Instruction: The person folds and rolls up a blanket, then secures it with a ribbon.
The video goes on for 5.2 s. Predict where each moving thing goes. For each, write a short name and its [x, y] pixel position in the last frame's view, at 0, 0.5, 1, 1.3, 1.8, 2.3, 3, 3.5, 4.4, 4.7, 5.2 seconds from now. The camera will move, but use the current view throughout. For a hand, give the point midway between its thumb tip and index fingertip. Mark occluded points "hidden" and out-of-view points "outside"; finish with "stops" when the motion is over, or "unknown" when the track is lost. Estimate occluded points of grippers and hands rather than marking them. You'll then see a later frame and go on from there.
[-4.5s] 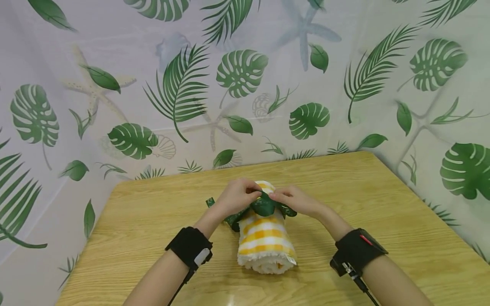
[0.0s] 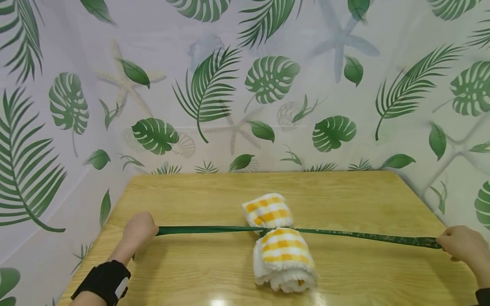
rolled yellow and white checked blanket: [279, 242] [279, 243] [277, 242] [277, 243] [264, 242] stops
green ribbon with gold print: [272, 229] [273, 231] [269, 229] [269, 229] [269, 229] [258, 228] [254, 227] [247, 220] [253, 230] [263, 229] [264, 228]
left hand: [166, 224] [161, 223] [191, 218] [241, 233] [257, 237] [235, 222] [218, 216] [217, 227] [273, 301] unknown

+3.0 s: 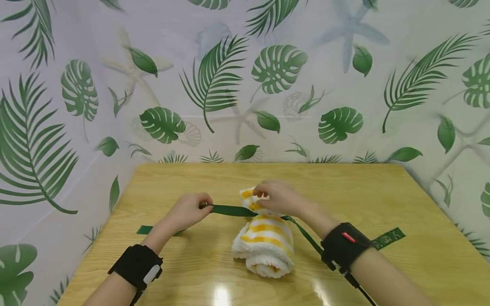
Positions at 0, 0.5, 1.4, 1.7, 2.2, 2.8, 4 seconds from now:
green ribbon with gold print: [259, 214] [252, 208] [257, 217] [267, 217] [269, 217] [260, 224] [263, 223]
left hand: [224, 205] [222, 215] [276, 285] unknown
right hand: [263, 197] [256, 200] [263, 188] [263, 188] [264, 189] [265, 198] [293, 239]

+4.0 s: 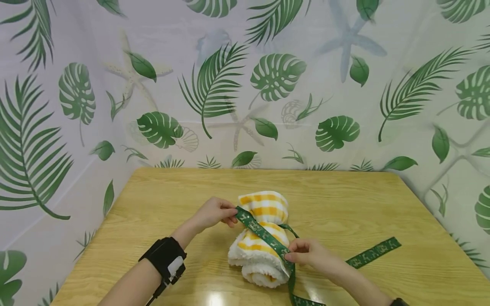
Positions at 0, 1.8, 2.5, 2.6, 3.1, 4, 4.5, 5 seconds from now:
green ribbon with gold print: [260, 230] [268, 227] [264, 226] [263, 225] [253, 223] [259, 219] stops
left hand: [246, 208] [240, 209] [238, 214] [239, 215] [238, 215] [241, 206] [241, 205] [235, 206]
right hand: [290, 247] [421, 238] [263, 155] [245, 154] [207, 177] [264, 199] [245, 209] [252, 208]

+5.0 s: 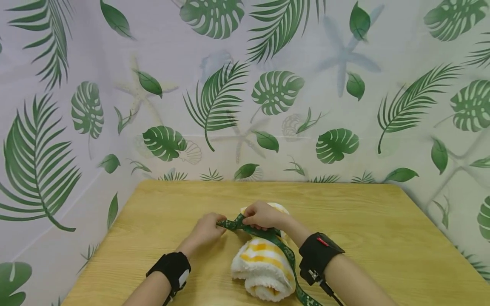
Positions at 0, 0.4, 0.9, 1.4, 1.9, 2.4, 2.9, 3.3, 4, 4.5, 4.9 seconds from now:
left hand: [237, 217] [249, 215] [231, 232] [230, 256] [295, 276] [328, 294] [319, 297] unknown
right hand: [254, 218] [255, 218] [259, 212] [257, 213] [258, 212] [259, 213] [259, 214] [258, 213] [254, 215] [257, 209] [270, 217]

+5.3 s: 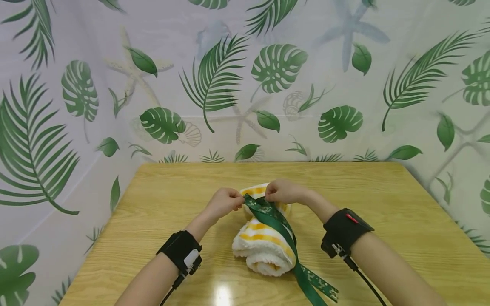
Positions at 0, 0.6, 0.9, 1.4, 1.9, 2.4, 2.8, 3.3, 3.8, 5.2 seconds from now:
green ribbon with gold print: [267, 214] [268, 213] [268, 214] [268, 215] [268, 218] [268, 217] [270, 210] [269, 205] [270, 203] [272, 211]
left hand: [252, 198] [256, 197] [257, 199] [257, 200] [257, 201] [257, 201] [258, 198] [259, 197] [259, 198] [240, 207]
right hand: [273, 197] [276, 196] [273, 197] [271, 205] [271, 206] [273, 205] [278, 198] [281, 196] [285, 195] [312, 211]

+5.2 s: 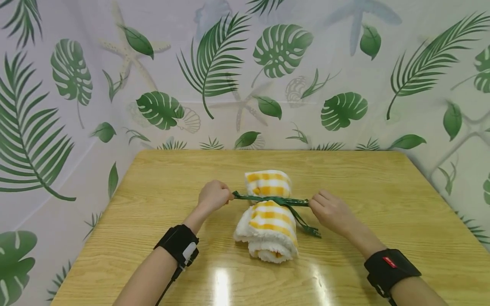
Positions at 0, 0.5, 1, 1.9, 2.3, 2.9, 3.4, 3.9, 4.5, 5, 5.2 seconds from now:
green ribbon with gold print: [272, 201] [273, 201] [278, 201] [266, 203] [261, 204] [261, 204] [261, 203] [260, 203] [275, 202] stops
left hand: [240, 196] [235, 195] [259, 186] [254, 205] [245, 211] [229, 221] [250, 191] [242, 191] [277, 197] [281, 201] [280, 202]
right hand: [312, 201] [315, 201] [307, 192] [290, 186] [271, 198] [271, 199] [294, 196] [294, 198] [292, 211] [310, 218] [312, 229]

